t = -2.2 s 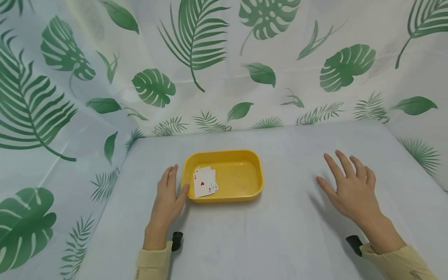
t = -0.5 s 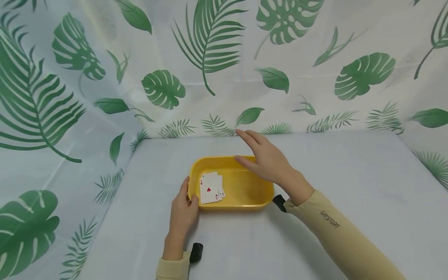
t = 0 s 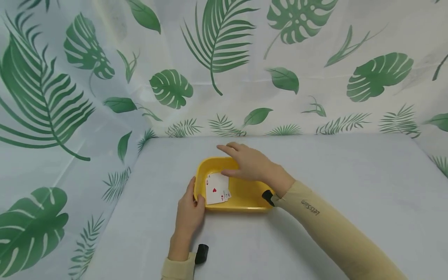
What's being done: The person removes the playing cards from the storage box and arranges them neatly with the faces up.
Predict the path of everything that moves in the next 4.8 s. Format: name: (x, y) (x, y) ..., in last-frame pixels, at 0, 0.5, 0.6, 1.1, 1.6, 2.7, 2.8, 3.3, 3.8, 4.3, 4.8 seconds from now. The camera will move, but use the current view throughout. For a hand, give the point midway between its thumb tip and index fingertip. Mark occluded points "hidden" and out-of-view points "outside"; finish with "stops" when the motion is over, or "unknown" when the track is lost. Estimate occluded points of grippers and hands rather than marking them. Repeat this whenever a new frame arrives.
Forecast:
ace of hearts playing card: (214, 190) (214, 190) (215, 191) (214, 190) (214, 184) (215, 189) (214, 187) (221, 181) (247, 165) (289, 165) (294, 180)
right hand: (227, 160) (224, 184) (224, 186) (223, 189) (224, 185) (223, 187) (223, 185) (229, 181) (256, 166) (297, 166) (301, 182)

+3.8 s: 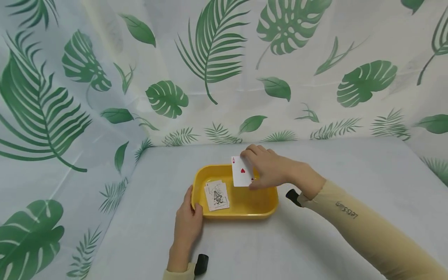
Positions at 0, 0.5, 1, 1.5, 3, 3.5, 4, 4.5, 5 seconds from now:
ace of hearts playing card: (242, 171) (284, 170) (290, 184) (287, 186) hidden (285, 184) stops
right hand: (252, 171) (292, 171) (296, 187) (294, 188) (237, 164) (223, 179) (222, 194) stops

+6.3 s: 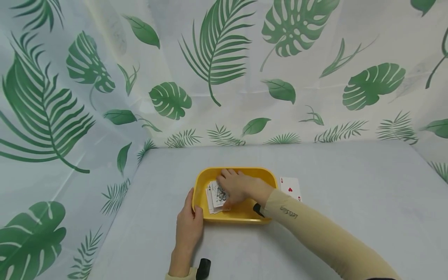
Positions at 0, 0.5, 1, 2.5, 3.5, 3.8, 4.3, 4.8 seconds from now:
joker playing card: (221, 194) (223, 188) (230, 183) (267, 170) (300, 174) (307, 178) (315, 186) (315, 192)
right hand: (226, 193) (229, 189) (236, 183) (273, 171) (305, 174) (311, 179) (320, 186) (319, 193)

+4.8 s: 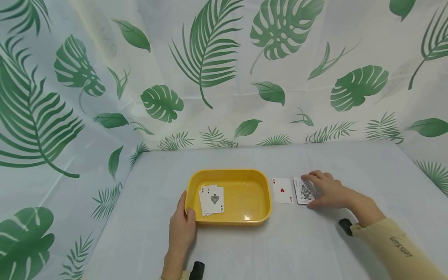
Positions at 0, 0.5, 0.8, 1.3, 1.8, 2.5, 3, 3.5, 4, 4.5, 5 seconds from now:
right hand: (310, 192) (310, 194) (310, 194) (308, 185) (302, 172) (277, 159) (249, 160) (228, 168) (218, 180) (215, 188) (214, 195)

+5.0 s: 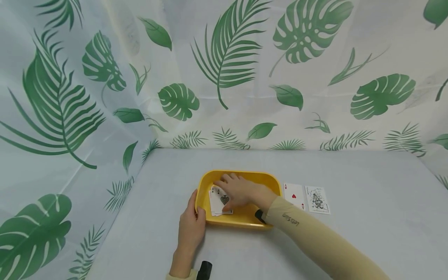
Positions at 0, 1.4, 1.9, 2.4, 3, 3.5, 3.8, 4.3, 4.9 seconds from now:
ace of spades playing card: (224, 201) (225, 195) (231, 189) (250, 183) (283, 182) (318, 185) (333, 191) (343, 196) (347, 203)
right hand: (225, 196) (229, 197) (236, 191) (254, 182) (286, 185) (320, 191) (334, 196) (345, 202) (348, 209)

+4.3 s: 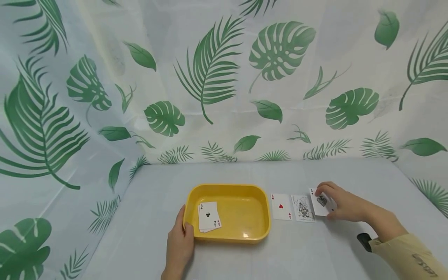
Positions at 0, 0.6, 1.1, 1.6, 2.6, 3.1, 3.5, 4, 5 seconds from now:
right hand: (327, 207) (331, 214) (331, 215) (323, 202) (282, 175) (260, 176) (242, 181) (225, 190) (216, 206)

